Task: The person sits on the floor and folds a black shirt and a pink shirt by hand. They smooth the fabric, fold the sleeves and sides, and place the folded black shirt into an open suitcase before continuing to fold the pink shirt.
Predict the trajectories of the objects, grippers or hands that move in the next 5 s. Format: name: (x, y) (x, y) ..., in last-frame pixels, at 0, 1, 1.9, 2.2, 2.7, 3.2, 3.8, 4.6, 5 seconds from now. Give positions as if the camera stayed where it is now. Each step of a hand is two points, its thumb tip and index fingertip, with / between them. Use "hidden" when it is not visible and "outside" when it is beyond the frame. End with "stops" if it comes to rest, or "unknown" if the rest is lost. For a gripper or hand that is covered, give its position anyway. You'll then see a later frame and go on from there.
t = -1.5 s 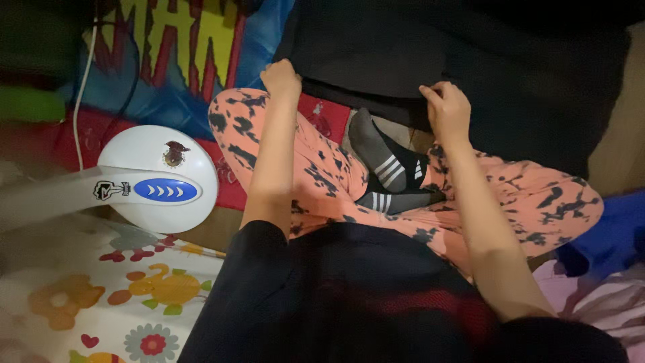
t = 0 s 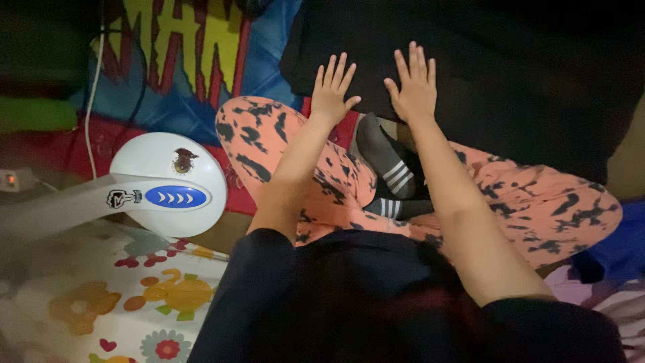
black shirt: (453, 71) (466, 81) (480, 91) (475, 87) (464, 90) (471, 85) (479, 110) (458, 124) (457, 123)
left hand: (360, 100)/(353, 64) (351, 110)/(372, 93) (359, 119)/(371, 104) (382, 19)/(384, 1) outside outside (353, 54)/(363, 42) (376, 109)/(382, 80) (336, 115)/(360, 117)
right hand: (389, 78)/(401, 49) (502, 152)/(520, 120) (540, 166)/(545, 143) (526, 81)/(544, 57) (526, 64)/(565, 15) (562, 60)/(588, 33) (581, 137)/(582, 132) (525, 162)/(528, 152) (527, 162)/(531, 152)

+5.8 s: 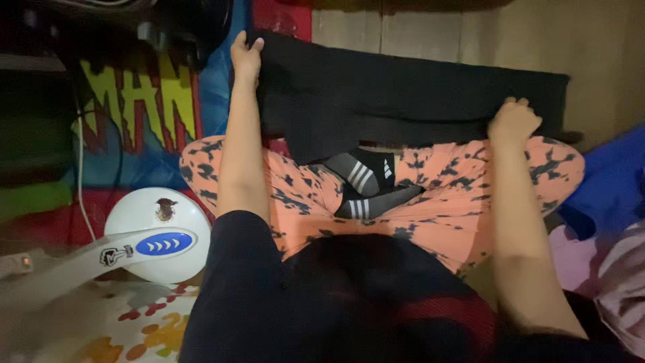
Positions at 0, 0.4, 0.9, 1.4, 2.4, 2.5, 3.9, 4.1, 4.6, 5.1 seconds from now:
black shirt: (403, 99) (399, 94) (388, 93) (388, 93) (402, 87) (404, 88) (399, 80) stops
left hand: (261, 38)/(246, 27) (264, 47)/(244, 23) (259, 49)/(237, 29) (354, 79)/(350, 46) (387, 79)/(382, 49) (388, 78)/(383, 48) (389, 73)/(383, 43) (388, 72)/(382, 42) (384, 75)/(380, 45) (384, 76)/(380, 46)
right hand: (500, 118)/(510, 106) (509, 107)/(517, 98) (514, 123)/(513, 112) (536, 98)/(558, 96) (437, 77)/(468, 54) (437, 76)/(468, 51) (530, 60)/(563, 45) (520, 60)/(563, 41) (395, 84)/(403, 55) (491, 65)/(515, 45)

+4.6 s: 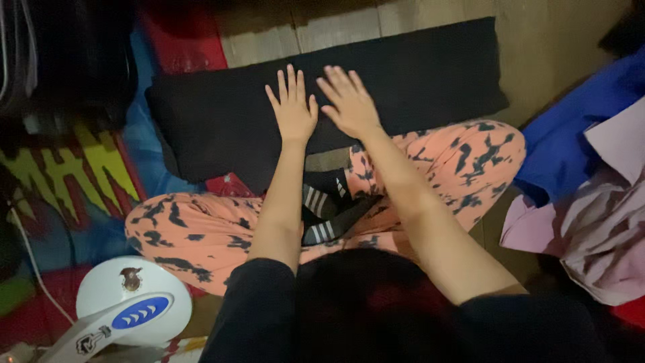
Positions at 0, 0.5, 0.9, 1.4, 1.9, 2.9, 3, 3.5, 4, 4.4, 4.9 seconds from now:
black shirt: (328, 98) (328, 98) (328, 98) (328, 98) (327, 103) (315, 108) (311, 111) (314, 107) (322, 100) (329, 96) (318, 96)
left hand: (313, 97)/(299, 70) (313, 99)/(299, 71) (262, 98)/(243, 74) (206, 104)/(181, 85) (238, 163)/(232, 175) (235, 167)/(250, 159) (234, 167)/(249, 158) (178, 140)/(181, 143) (168, 111)/(174, 99) (165, 95)/(164, 96) (165, 89)/(152, 80)
right hand: (324, 107)/(322, 76) (417, 60)/(435, 34) (418, 56)/(435, 32) (420, 59)/(437, 35) (346, 115)/(343, 98) (278, 179)/(263, 161) (269, 186)/(254, 161) (270, 169)/(251, 159) (278, 124)/(287, 121) (292, 89)/(308, 97) (272, 115)/(278, 84)

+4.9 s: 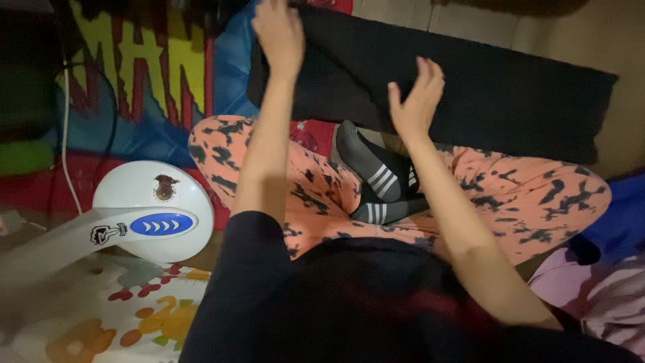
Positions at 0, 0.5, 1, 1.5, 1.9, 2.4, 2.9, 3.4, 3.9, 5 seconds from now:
black shirt: (428, 87) (426, 87) (424, 86) (423, 88) (425, 91) (425, 96) (428, 95) (420, 92) stops
left hand: (297, 14)/outside (334, 46)/(305, 24) (334, 39)/(305, 17) (336, 47)/(307, 26) (360, 76)/(346, 47) (363, 86)/(348, 59) (417, 126)/(404, 93) (422, 133)/(425, 101) stops
right hand: (392, 86)/(420, 59) (375, 104)/(364, 83) (363, 97)/(364, 76) (360, 105)/(361, 75) (368, 117)/(370, 90) (404, 147)/(411, 115) (482, 163)/(488, 137) (584, 135)/(616, 138) (585, 138)/(594, 146) (596, 128)/(613, 125)

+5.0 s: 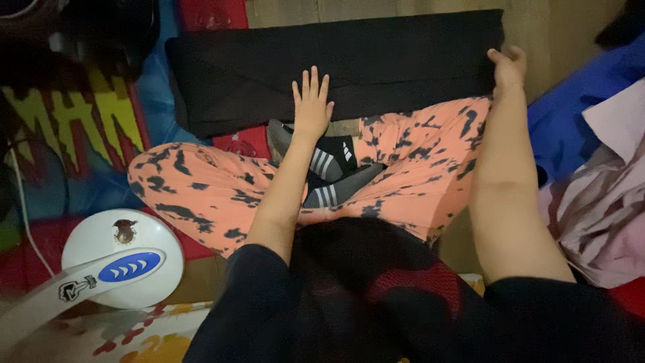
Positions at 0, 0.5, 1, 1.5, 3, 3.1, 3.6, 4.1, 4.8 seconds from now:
black shirt: (339, 71) (340, 70) (353, 68) (406, 54) (302, 65) stops
left hand: (332, 103)/(325, 75) (331, 103)/(325, 75) (337, 103)/(330, 73) (381, 85)/(369, 56) (274, 78)/(252, 55) (266, 74)/(245, 50) (249, 86)/(236, 71) (258, 94)/(220, 72) (245, 83)/(227, 76)
right hand: (487, 51)/(504, 43) (490, 47)/(497, 53) (508, 47)/(515, 36) outside (342, 100)/(349, 79) (343, 100)/(349, 79) (341, 113)/(346, 78) (355, 107)/(353, 76) (357, 110)/(354, 79)

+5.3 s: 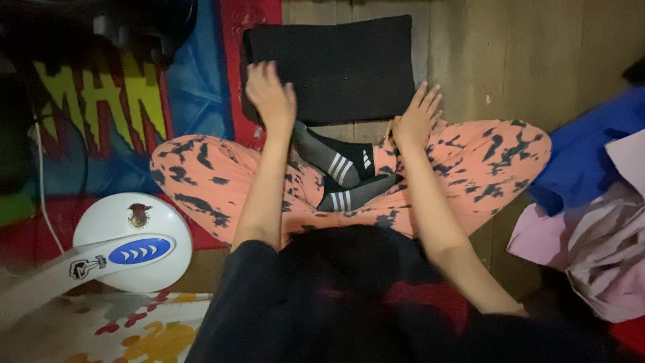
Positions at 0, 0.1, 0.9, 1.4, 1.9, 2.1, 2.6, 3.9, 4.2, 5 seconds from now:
black shirt: (329, 73) (331, 72) (327, 70) (327, 70) (327, 71) (332, 71) (382, 75) (340, 78) stops
left hand: (291, 85)/(273, 62) (315, 84)/(303, 58) (334, 86)/(322, 59) (335, 86)/(323, 58) (335, 86)/(323, 59) (340, 88)/(328, 60) (390, 99)/(382, 69) (312, 71)/(301, 67) (306, 69)/(301, 72) (307, 49)/(300, 48)
right hand: (397, 116)/(428, 80) (398, 116)/(429, 80) (368, 86)/(387, 50) (389, 89)/(408, 63) (399, 91)/(406, 83) (407, 92)/(412, 83) (443, 93)/(453, 84) (345, 104)/(351, 68) (341, 104)/(345, 70) (337, 87)/(346, 54)

